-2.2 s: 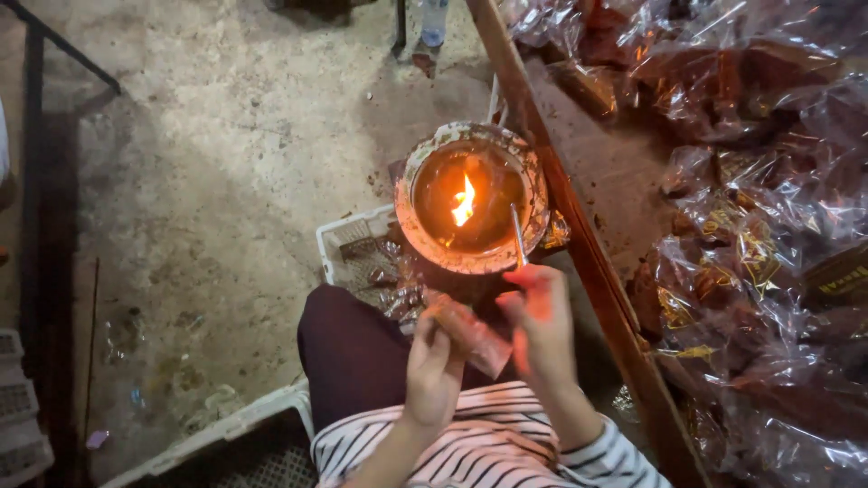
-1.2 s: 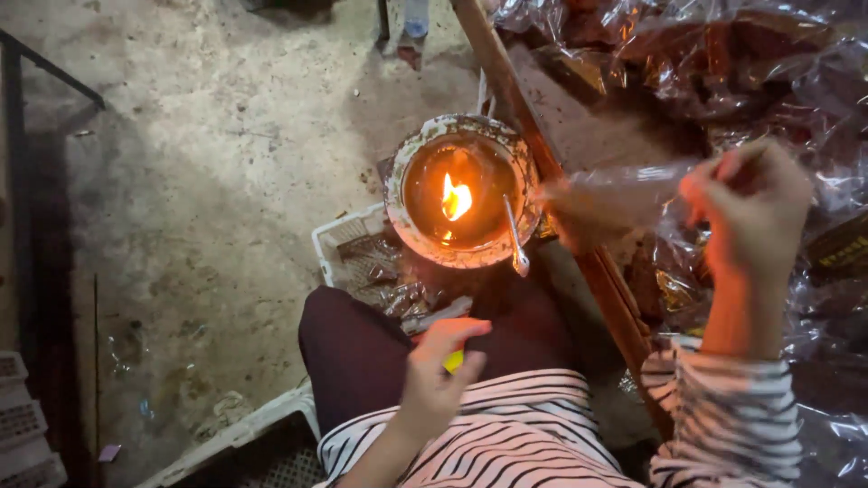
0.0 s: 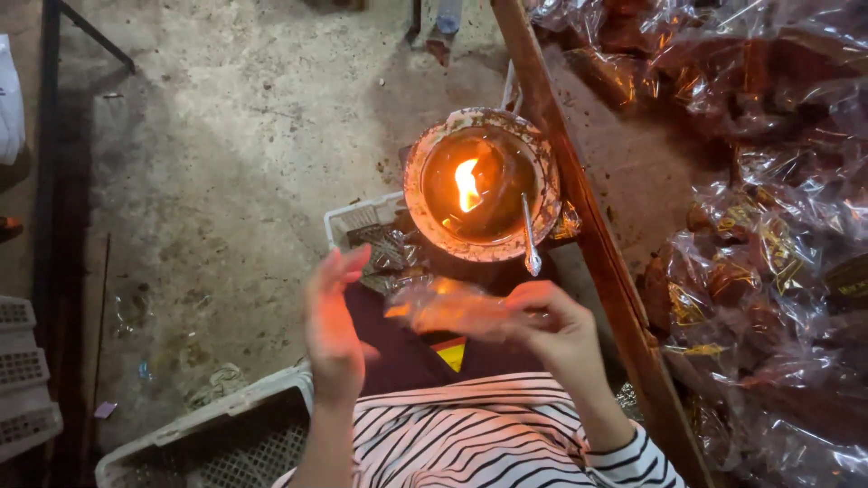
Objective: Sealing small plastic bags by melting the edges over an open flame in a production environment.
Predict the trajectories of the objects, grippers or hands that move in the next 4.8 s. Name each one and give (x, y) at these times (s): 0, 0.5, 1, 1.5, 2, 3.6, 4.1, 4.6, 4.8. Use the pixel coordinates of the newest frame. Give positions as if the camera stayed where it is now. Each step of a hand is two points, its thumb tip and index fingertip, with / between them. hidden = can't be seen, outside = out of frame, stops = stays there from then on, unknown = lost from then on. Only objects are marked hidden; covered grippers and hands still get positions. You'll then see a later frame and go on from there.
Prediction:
clear plastic packet with brown contents: (454, 310) (462, 295) (468, 298) (470, 294) (495, 375) (444, 293) (427, 311) hidden hidden
bunch of clear plastic packets: hidden hidden hidden hidden hidden hidden hidden (830, 231) (747, 168)
left hand: (354, 327)/(363, 274) (432, 316)/(427, 320) (429, 315)/(413, 324) (456, 300)/(450, 315) (492, 424)/(488, 416) (423, 283)/(455, 266) (397, 330)/(430, 322) (408, 317)/(436, 306) (414, 315)/(439, 304)
right hand: (502, 323)/(509, 307) (511, 296)/(521, 322) (517, 324)/(532, 331) (488, 332)/(506, 289) (497, 318)/(486, 319) (468, 299)/(482, 322) (701, 227)/(737, 217) (864, 178)/(856, 184) (783, 144)/(846, 126)

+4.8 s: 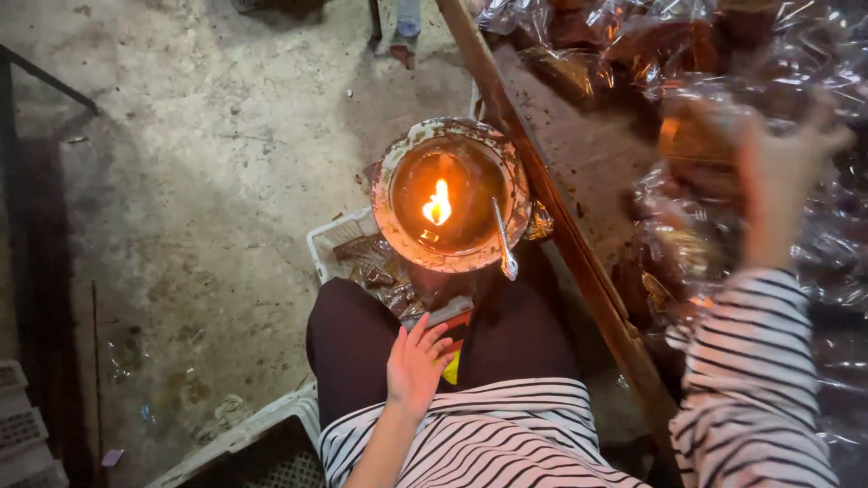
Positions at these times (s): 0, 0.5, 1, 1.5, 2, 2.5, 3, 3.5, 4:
clear plastic packet with brown contents: hidden hidden hidden hidden (680, 206) (495, 302) (461, 324) (448, 339) (460, 339)
left hand: (403, 328)/(428, 313) (384, 339)/(409, 321) (402, 327)/(426, 315) (416, 329)/(431, 325) (506, 358)/(498, 330) (461, 309)/(468, 282) (413, 305)/(438, 312) (393, 333)/(435, 311) (394, 349)/(439, 330)
right hand: (743, 116)/(801, 91) (716, 64)/(725, 51) unknown

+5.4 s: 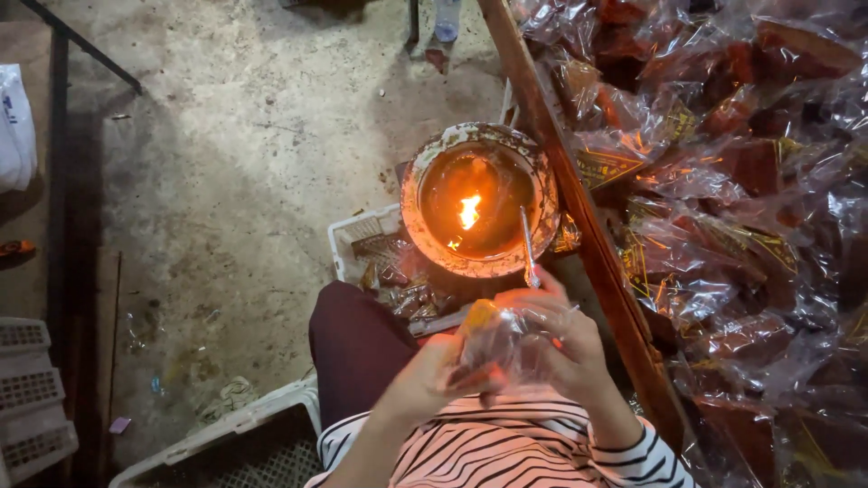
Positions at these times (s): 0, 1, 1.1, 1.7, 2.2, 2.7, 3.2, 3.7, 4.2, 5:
clear plastic packet with brown contents: (491, 347) (459, 320) (454, 326) (461, 371) (437, 314) (440, 362) (455, 361) (443, 338) (481, 303) (526, 335)
left hand: (496, 378)/(492, 376) (443, 371)/(420, 340) (453, 365)/(442, 312) (468, 402)/(482, 355) (427, 327)/(428, 308) (410, 324)/(421, 361) (408, 337)/(406, 347) (451, 370)/(467, 357) (474, 347)/(441, 306) (488, 382)/(461, 374)
right hand: (534, 339)/(511, 312) (489, 334)/(480, 305) (474, 345)/(479, 313) (470, 378)/(457, 352) (465, 397)/(476, 319) (461, 392)/(450, 370) (497, 351)/(501, 328) (488, 349)/(490, 341) (526, 320)/(538, 336) (568, 310)/(597, 317)

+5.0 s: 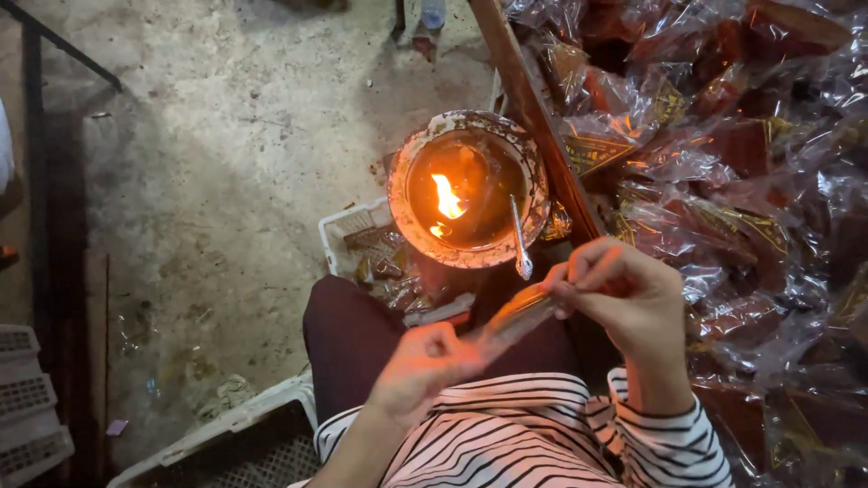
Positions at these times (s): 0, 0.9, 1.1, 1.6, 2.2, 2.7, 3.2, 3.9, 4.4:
clear plastic packet with brown contents: (515, 320) (476, 249) (467, 256) (444, 293) (426, 332) hidden hidden hidden hidden
clear plastic packet with brown contents: (601, 145) (601, 145) (601, 145) (601, 145) (601, 145) (627, 163) (470, 344) (444, 312) (437, 327)
left hand: (480, 368)/(453, 361) (520, 459)/(527, 470) (520, 415)/(522, 422) (439, 294)/(441, 279) (416, 342)/(425, 335) (424, 330)/(429, 307) (456, 336)/(442, 320) (444, 335)/(440, 316) (433, 324)/(406, 322)
right hand: (556, 293)/(585, 299) (472, 244)/(476, 255) (461, 233)/(465, 247) (466, 296)/(477, 320) (580, 171)/(582, 157) (637, 169)/(648, 183) (510, 349)/(527, 325) (458, 371)/(458, 323) (463, 350)/(463, 324)

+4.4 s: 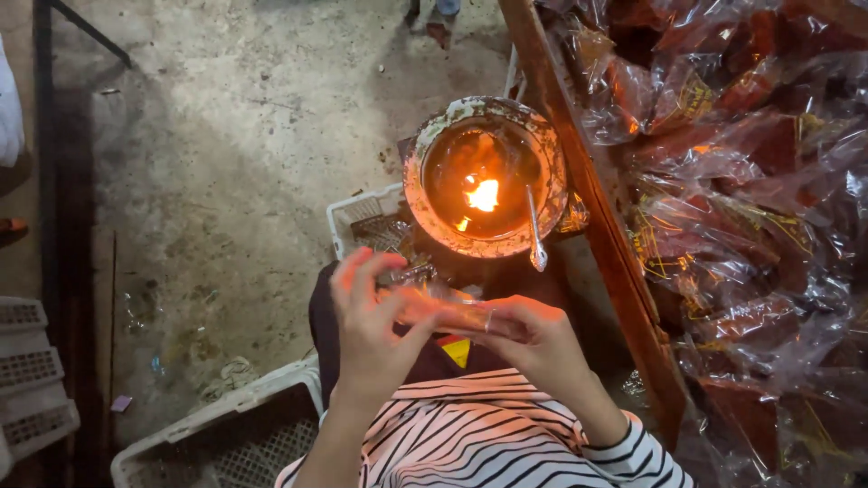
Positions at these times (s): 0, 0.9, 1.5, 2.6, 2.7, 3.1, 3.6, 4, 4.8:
clear plastic packet with brown contents: (454, 314) (462, 345) (451, 301) (493, 341) (477, 325) (499, 251) (487, 249) (461, 266) hidden
left hand: (448, 311)/(420, 309) (452, 363)/(468, 364) (393, 285)/(381, 332) (506, 420)/(510, 406) (514, 410)/(506, 407) (532, 413)/(535, 414) (500, 340)/(522, 341) (448, 282)/(438, 255) (411, 320)/(419, 304)
right hand: (475, 340)/(476, 313) (478, 334)/(473, 321) (514, 291)/(517, 306) (523, 315)/(498, 298) (508, 386)/(478, 345) (499, 236)/(495, 248) (479, 226)/(481, 234) (480, 282)/(499, 298) (745, 203)/(749, 209)

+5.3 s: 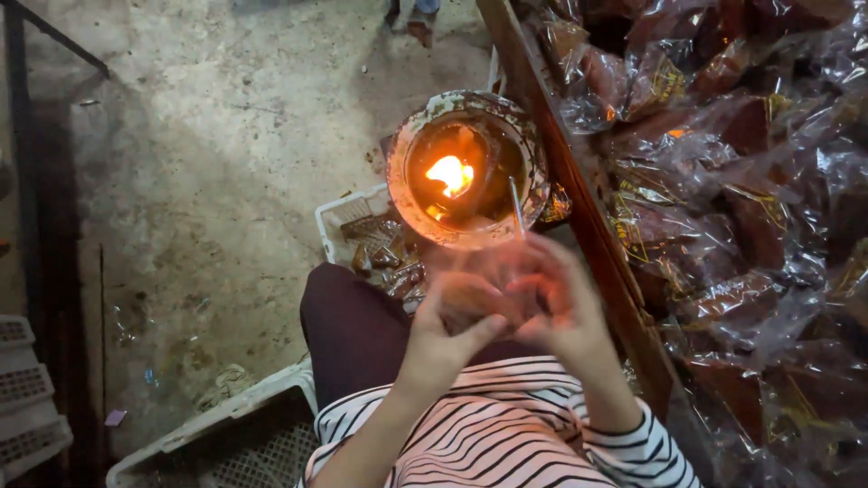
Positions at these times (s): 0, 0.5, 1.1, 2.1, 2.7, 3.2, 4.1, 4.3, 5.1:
clear plastic packet with brown contents: (481, 291) (444, 317) (448, 297) (505, 322) (472, 308) (472, 246) (431, 314) (400, 287) hidden
clear plastic packet with brown contents: (667, 136) (667, 136) (667, 136) (667, 136) (667, 136) (667, 136) (667, 136) (667, 136) (496, 308)
left hand: (509, 327)/(491, 295) (411, 283)/(412, 312) (426, 298)/(405, 305) (462, 366)/(441, 343) (497, 347)/(503, 356) (506, 353)/(516, 357) (414, 318)/(412, 297) (390, 314)/(395, 304) (486, 309)/(480, 304)
right hand: (524, 319)/(515, 255) (458, 345)/(465, 298) (503, 289)/(509, 292) (547, 298)/(586, 308) (477, 273)/(470, 272) (471, 203)/(470, 227) (583, 210)/(588, 206) (682, 127)/(763, 97) (529, 350)/(519, 280)

